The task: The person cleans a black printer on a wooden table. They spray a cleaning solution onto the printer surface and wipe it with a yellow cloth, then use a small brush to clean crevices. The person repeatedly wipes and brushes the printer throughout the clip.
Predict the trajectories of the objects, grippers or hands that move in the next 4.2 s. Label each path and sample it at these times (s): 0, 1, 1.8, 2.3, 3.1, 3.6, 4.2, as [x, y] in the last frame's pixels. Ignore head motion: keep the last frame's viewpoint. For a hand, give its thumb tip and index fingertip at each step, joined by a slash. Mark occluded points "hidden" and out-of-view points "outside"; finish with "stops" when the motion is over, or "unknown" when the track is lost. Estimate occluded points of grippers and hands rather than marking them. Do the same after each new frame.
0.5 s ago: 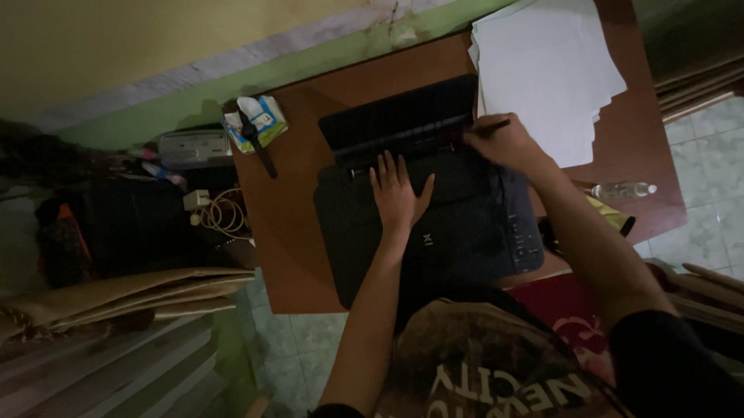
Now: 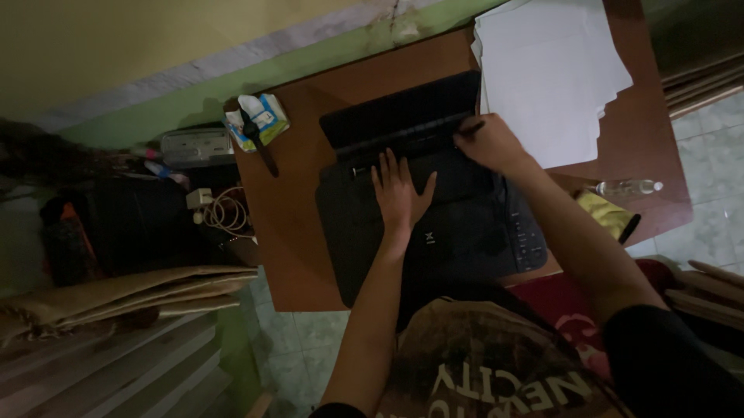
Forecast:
small black brush with red bristles: [470, 130] [526, 182] [561, 214] [554, 209] [548, 216] [451, 197] [354, 182]
left hand: [433, 173]/[401, 156] [423, 172]/[396, 160] [421, 172]/[391, 164] [425, 175]/[394, 159] [428, 178]/[399, 158] [337, 186]/[321, 176] [334, 193]/[314, 175]
right hand: [452, 135]/[456, 132] [499, 171]/[497, 167] [534, 198]/[530, 197] [528, 194]/[527, 190] [522, 203]/[521, 201] [425, 192]/[425, 181] [338, 184]/[333, 176]

